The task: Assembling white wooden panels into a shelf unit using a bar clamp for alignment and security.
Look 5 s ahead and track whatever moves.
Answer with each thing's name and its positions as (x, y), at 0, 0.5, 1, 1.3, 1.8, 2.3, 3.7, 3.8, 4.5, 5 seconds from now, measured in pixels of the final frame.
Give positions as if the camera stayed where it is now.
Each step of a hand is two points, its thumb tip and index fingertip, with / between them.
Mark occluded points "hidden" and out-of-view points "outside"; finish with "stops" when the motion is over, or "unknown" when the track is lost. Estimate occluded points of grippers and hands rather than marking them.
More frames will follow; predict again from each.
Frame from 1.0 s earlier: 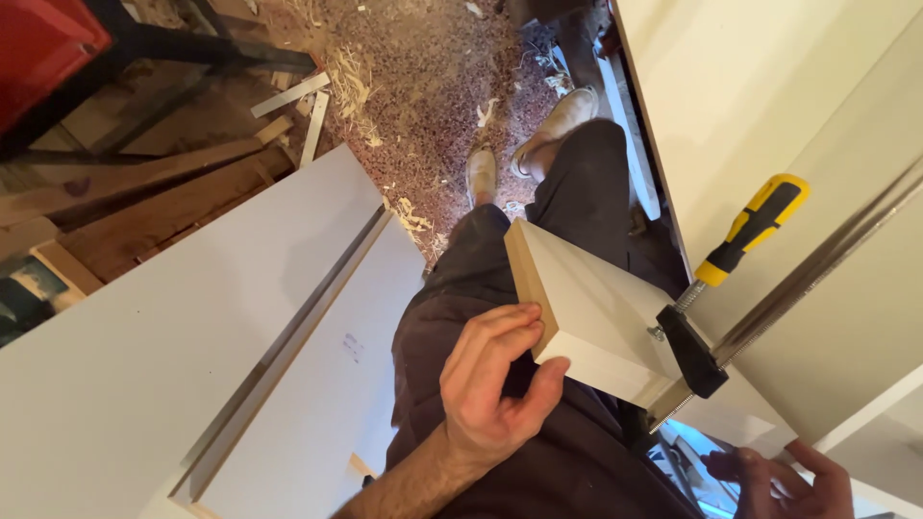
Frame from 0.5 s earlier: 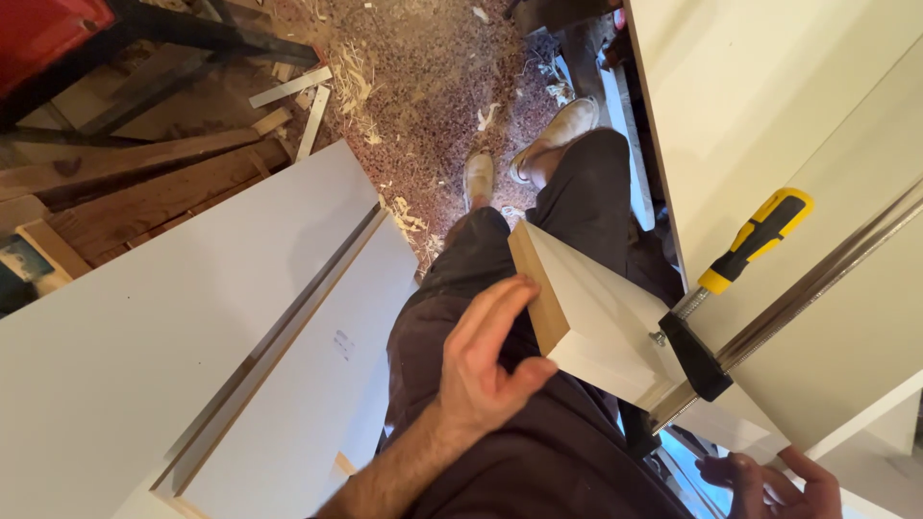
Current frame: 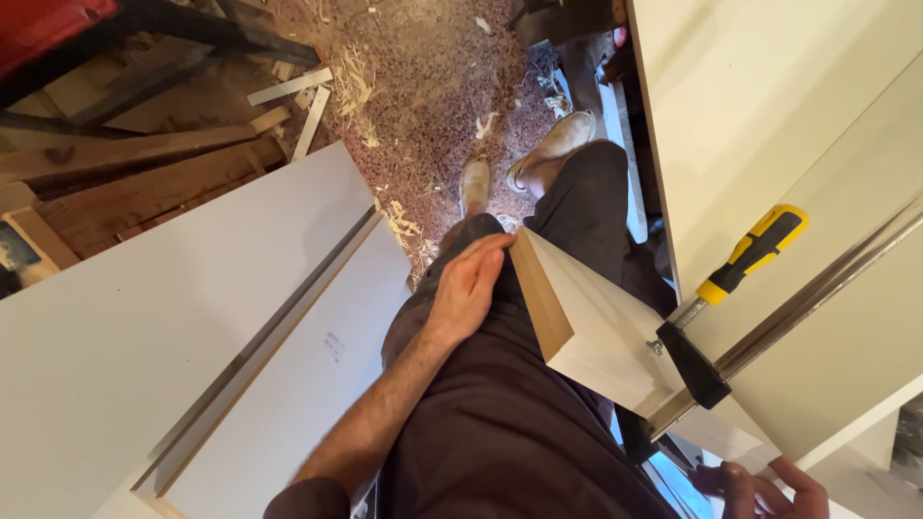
bar clamp with yellow and black handle: (721, 326) (721, 326) (721, 326) (721, 326) (721, 326) (721, 326) (721, 326) (721, 326) (711, 305) (704, 305)
left hand: (495, 252)/(512, 239) (518, 238)/(526, 235) (522, 241)/(522, 242) (522, 242)/(521, 241) (520, 241)/(520, 243) (516, 246)/(516, 251) (568, 281)/(599, 218) (634, 219)/(648, 190) (822, 238)/(806, 230) (877, 227)/(828, 233)
right hand: (736, 463)/(769, 469) (738, 465)/(773, 470) (739, 471)/(777, 471) (741, 462)/(776, 467) (740, 465)/(773, 471) (742, 463)/(746, 469) (744, 462)/(773, 467) (743, 459)/(773, 459) (682, 500)/(657, 482) (630, 412)/(600, 427)

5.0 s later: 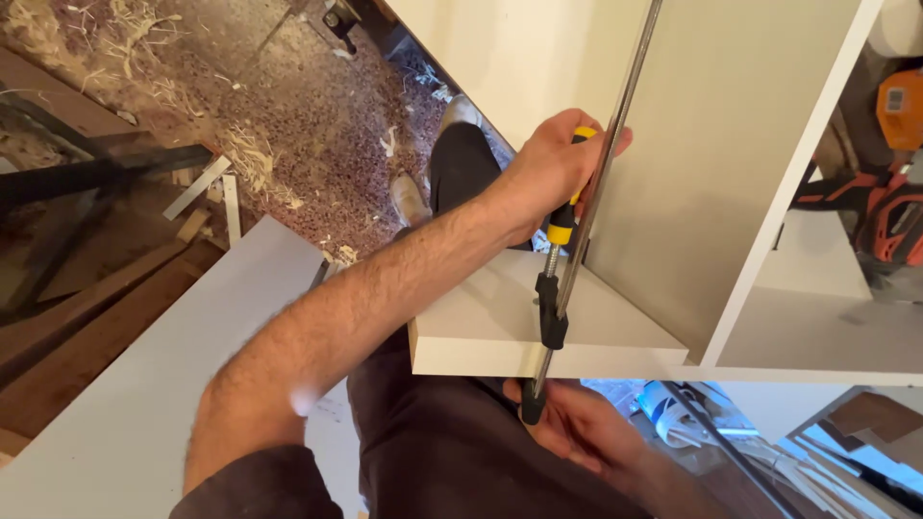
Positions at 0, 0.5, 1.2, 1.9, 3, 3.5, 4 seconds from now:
bar clamp with yellow and black handle: (565, 249) (562, 254) (554, 247) (546, 242) (569, 262) stops
left hand: (629, 131)/(607, 149) (658, 126)/(595, 158) (669, 131)/(600, 150) (665, 146)/(618, 146) (336, 309)/(355, 318) (315, 433)/(341, 358) (332, 303)/(359, 263)
right hand: (538, 378)/(514, 406) (533, 384)/(509, 411) (533, 381)/(504, 411) (546, 384)/(571, 440) (569, 367)/(572, 326) (579, 374)/(597, 319) (584, 378)/(581, 311)

